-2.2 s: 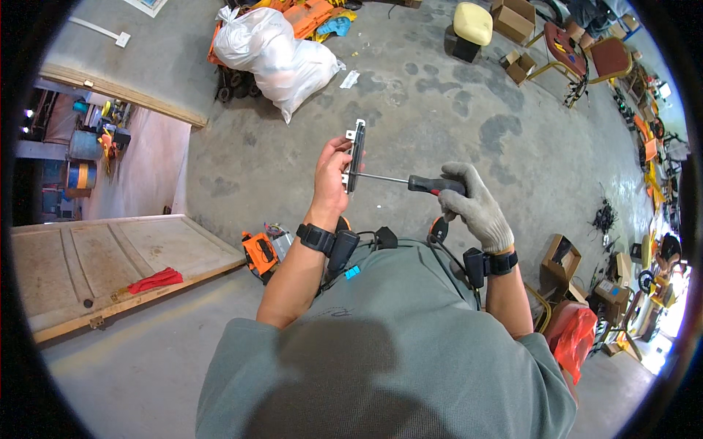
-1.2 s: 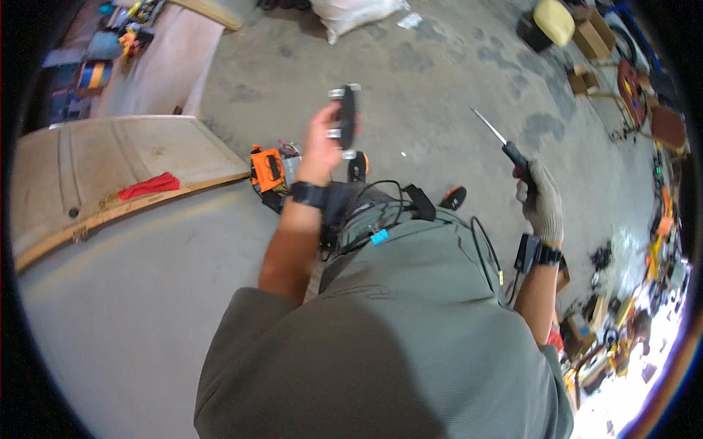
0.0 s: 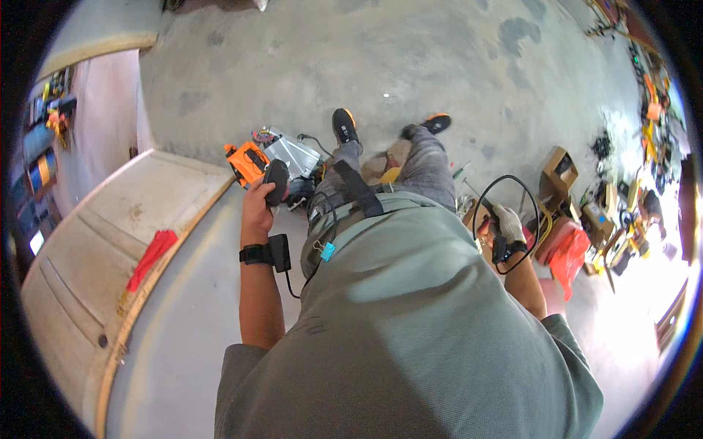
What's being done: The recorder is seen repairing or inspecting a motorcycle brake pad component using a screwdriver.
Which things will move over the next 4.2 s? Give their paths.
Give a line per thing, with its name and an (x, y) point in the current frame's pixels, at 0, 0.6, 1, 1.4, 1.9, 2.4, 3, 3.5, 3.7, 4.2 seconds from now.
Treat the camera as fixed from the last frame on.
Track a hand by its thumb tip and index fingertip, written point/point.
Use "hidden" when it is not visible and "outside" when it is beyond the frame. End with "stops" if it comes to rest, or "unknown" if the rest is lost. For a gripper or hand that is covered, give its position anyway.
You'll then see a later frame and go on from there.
black oval module with white mounting tabs: (276, 182) (279, 122) (286, 57) (336, 3) (408, 23) (479, 102) (484, 146) (483, 164) (485, 160) (493, 149)
screwdriver with black and red handle: (491, 212) (453, 223) (442, 200) (383, 215) (404, 223) (453, 195) (435, 163) (431, 162) (429, 160) (441, 167)
left hand: (270, 184)/(275, 172) (277, 122)/(282, 113) (282, 58)/(289, 49) (333, 1)/outside (410, 17)/(414, 11) (484, 101)/(483, 95) (489, 143)/(479, 147) (485, 166)/(471, 161) (487, 163)/(466, 154) (495, 150)/(487, 141)
right hand: (495, 203)/(491, 214) (461, 220)/(456, 229) (449, 203)/(439, 209) (386, 224)/(376, 223) (409, 236)/(397, 231) (456, 200)/(445, 195) (438, 162)/(434, 161) (434, 161)/(430, 160) (432, 160)/(428, 156) (443, 167)/(438, 162)

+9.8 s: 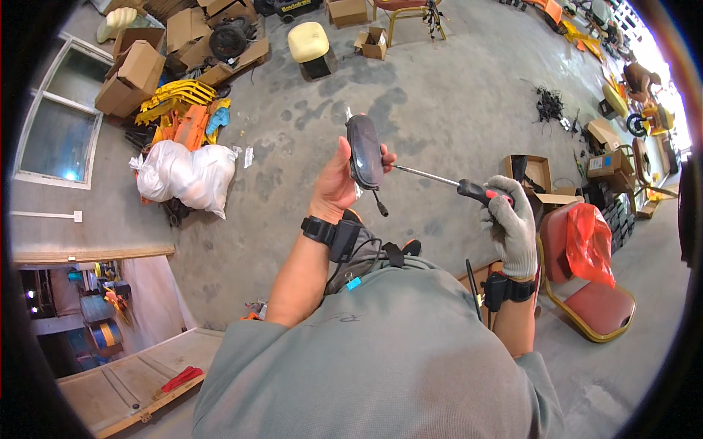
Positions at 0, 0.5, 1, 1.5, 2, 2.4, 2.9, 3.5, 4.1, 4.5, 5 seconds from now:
black oval module with white mounting tabs: (365, 151) (364, 148) (367, 143) (392, 151) (397, 156) (404, 166) (401, 172) (393, 183) (397, 187) stops
screwdriver with black and red handle: (460, 187) (467, 185) (468, 184) (469, 180) (478, 172) (477, 168) (475, 172) (470, 184) (469, 192) (463, 199) (467, 203)
left hand: (340, 135)/(376, 130) (349, 125)/(378, 127) (351, 125)/(381, 127) (375, 135)/(395, 125) (390, 152)/(396, 119) (403, 180)/(404, 126) (400, 188)/(404, 134) (392, 196)/(399, 149) (401, 196)/(408, 154) (398, 201)/(409, 163) (401, 199)/(414, 161)
right hand: (494, 198)/(492, 185) (501, 196)/(499, 184) (501, 194)/(500, 182) (500, 191)/(499, 180) (509, 187)/(510, 175) (510, 183)/(510, 171) (509, 188)/(508, 177) (498, 206)/(504, 185) (495, 216)/(499, 197) (488, 221)/(495, 199) (492, 226)/(497, 209)

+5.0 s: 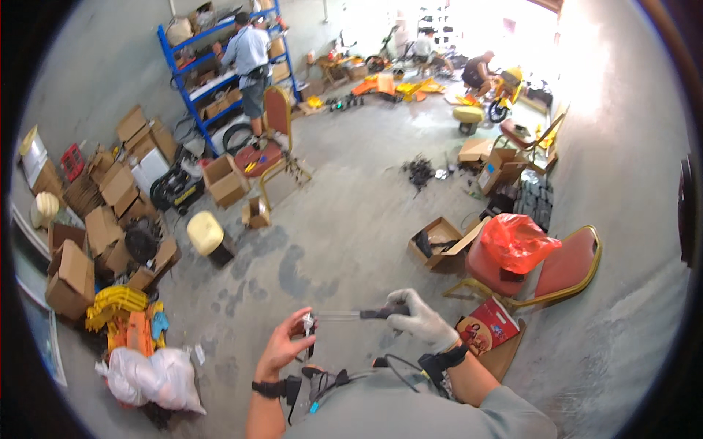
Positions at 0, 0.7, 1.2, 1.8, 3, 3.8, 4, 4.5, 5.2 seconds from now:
black oval module with white mounting tabs: (309, 334) (314, 330) (315, 329) (321, 328) (316, 326) (318, 334) (310, 333) (328, 306) (368, 305)
screwdriver with black and red handle: (364, 314) (369, 308) (370, 309) (378, 308) (369, 305) (370, 311) (378, 304) (399, 292) (404, 297)
left hand: (316, 339)/(310, 308) (322, 340)/(314, 305) (323, 339)/(314, 304) (328, 337)/(321, 302) (325, 338)/(318, 306) (324, 343)/(317, 311) (317, 337)/(306, 308) (326, 308)/(313, 288) (361, 323)/(350, 288)
right hand: (392, 316)/(391, 301) (399, 309)/(399, 291) (399, 307)/(397, 293) (403, 301)/(402, 291) (396, 297)/(392, 285) (395, 303)/(392, 294) (403, 294)/(396, 291) (388, 308)/(380, 300) (398, 305)/(386, 304)

